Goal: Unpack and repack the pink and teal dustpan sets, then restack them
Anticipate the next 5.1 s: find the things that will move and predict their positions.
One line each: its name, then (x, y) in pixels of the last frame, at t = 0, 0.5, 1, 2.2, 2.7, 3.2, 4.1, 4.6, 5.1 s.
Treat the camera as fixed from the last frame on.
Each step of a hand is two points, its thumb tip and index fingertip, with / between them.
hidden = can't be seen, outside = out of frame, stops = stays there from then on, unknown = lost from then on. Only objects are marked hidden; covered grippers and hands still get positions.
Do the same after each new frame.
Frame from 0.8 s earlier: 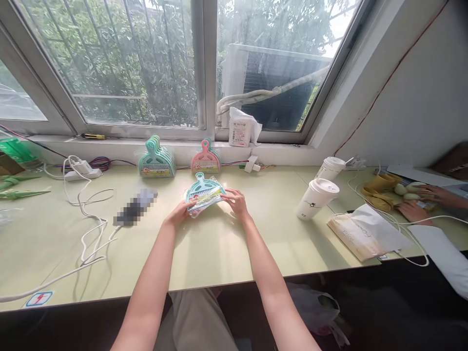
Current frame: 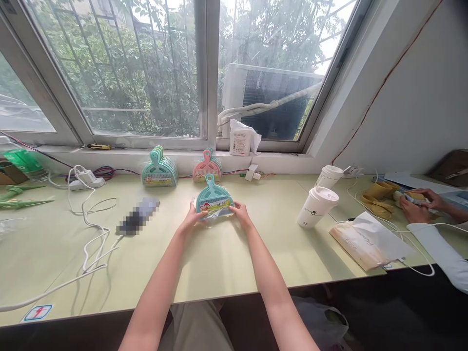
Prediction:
bunch of packaged teal dustpan sets: (214, 201) (221, 191) (218, 194) (212, 200) (206, 200) (204, 204) stops
left hand: (209, 210)/(200, 195) (209, 200)/(211, 199) (205, 204)/(203, 194) (201, 198)/(203, 198) (195, 198)/(198, 200) (190, 200)/(196, 202) (191, 204)/(197, 203) (194, 204)/(199, 203) (195, 206)/(198, 204)
right hand: (228, 206)/(229, 202) (233, 203)/(237, 201) (230, 206)/(232, 196) (226, 203)/(224, 195) (217, 213)/(220, 196) (218, 217)/(220, 200) (216, 214)/(219, 199) unknown

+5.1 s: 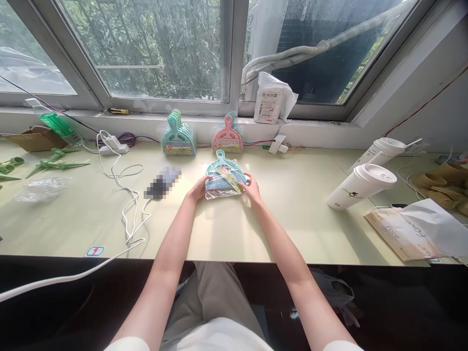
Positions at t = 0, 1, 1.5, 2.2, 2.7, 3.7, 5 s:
left hand: (214, 177)/(217, 175) (211, 174)/(216, 173) (213, 175)/(217, 174) (213, 175)/(218, 175) (214, 178)/(218, 175) (213, 177)/(217, 177) (221, 185)/(223, 178)

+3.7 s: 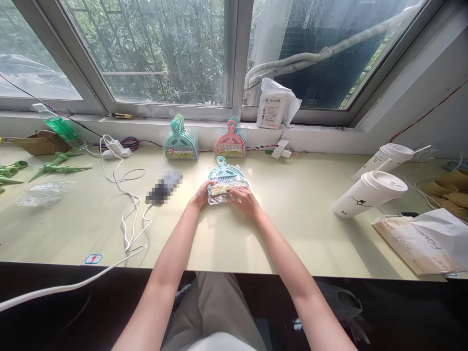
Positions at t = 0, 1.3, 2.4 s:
bunch of packaged teal dustpan sets: (226, 181) (231, 183) (238, 171)
left hand: (216, 182)/(220, 182) (224, 191)/(226, 184) (224, 178)/(221, 173)
right hand: (231, 195)/(227, 196) (246, 185)/(246, 185) (251, 177)/(254, 179)

